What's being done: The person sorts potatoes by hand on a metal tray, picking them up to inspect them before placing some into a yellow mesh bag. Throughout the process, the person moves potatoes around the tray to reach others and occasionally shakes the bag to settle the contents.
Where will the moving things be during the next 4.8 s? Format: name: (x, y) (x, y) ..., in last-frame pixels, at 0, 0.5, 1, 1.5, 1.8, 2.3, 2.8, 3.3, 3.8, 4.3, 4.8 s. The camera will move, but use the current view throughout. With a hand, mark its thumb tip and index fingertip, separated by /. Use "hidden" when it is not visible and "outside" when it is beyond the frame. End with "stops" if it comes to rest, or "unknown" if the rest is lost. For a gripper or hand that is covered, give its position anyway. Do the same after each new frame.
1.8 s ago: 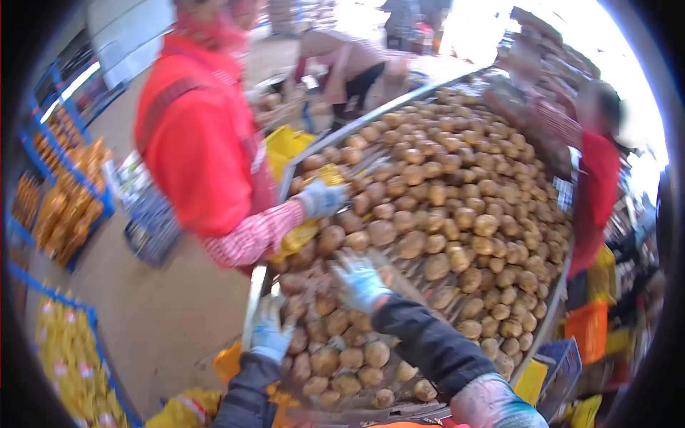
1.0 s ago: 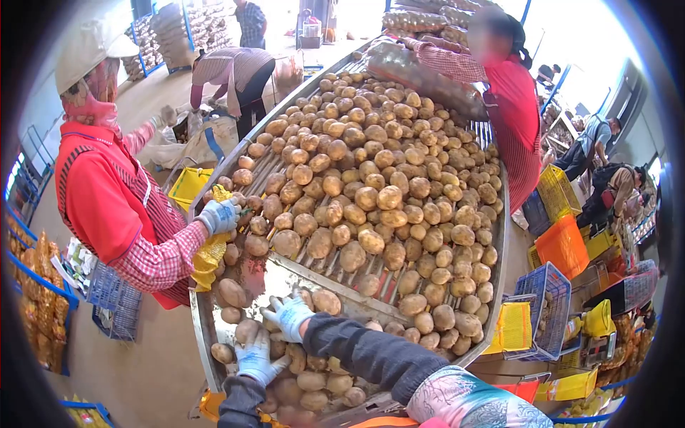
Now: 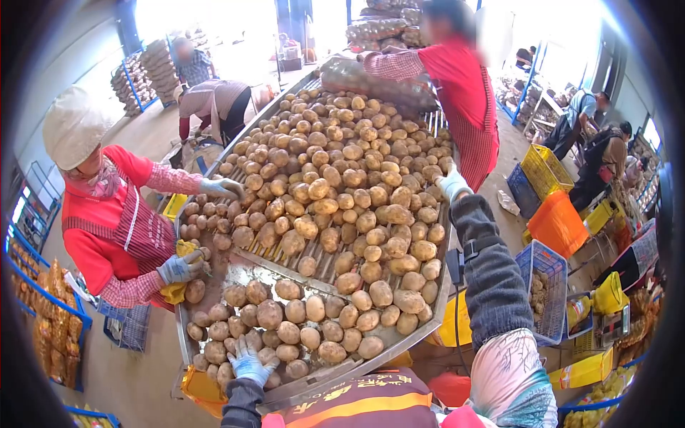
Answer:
large round brown potato: (270, 314) (270, 314) (270, 314) (270, 314) (270, 314) (270, 314) (270, 314) (270, 314) (266, 329) (247, 297) (253, 324)
left hand: (279, 365)/(246, 338) (281, 363)/(246, 338) (279, 365)/(246, 338) (278, 363)/(246, 339) (278, 361)/(248, 338) (263, 365)/(240, 338) (255, 361)/(234, 332) (259, 360)/(234, 332) (278, 344)/(258, 325) (221, 294)/(234, 289) (224, 317)/(242, 307)
right hand: (432, 176)/(449, 157) (417, 185)/(431, 163) (418, 179)/(433, 158) (412, 176)/(427, 155) (344, 275)/(333, 244) (284, 362)/(264, 339) (255, 236)/(260, 213) (282, 311)/(272, 293) (284, 274)/(280, 262) (265, 241)/(260, 226) (299, 292)/(294, 275)

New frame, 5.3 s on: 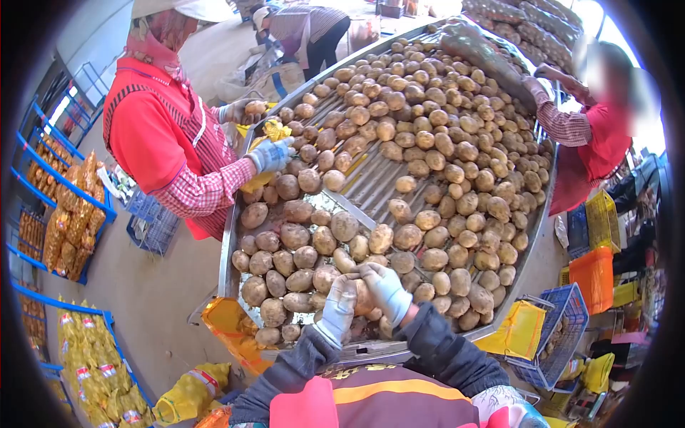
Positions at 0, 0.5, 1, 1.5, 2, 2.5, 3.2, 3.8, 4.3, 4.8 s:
large round brown potato: (362, 296) (400, 307) (381, 311) (375, 306) (387, 314) (379, 316) (382, 319) (386, 309) (399, 309) (424, 315)
left hand: (349, 284)/(360, 275) (411, 329)/(390, 278) (405, 318)/(402, 292) (365, 284)/(388, 284) (394, 302)/(408, 297) (380, 295)/(398, 296) (380, 298)/(400, 301) (370, 296)/(395, 296) (387, 292)/(399, 290) (429, 329)/(426, 291)
right hand: (361, 266)/(351, 267) (435, 290)/(394, 286) (399, 292)/(386, 283) (375, 317)/(384, 287) (396, 288)/(384, 288) (383, 295)/(374, 291) (387, 289)/(377, 292) (417, 279)/(395, 283) (425, 292)/(410, 287) (447, 295)/(417, 298)

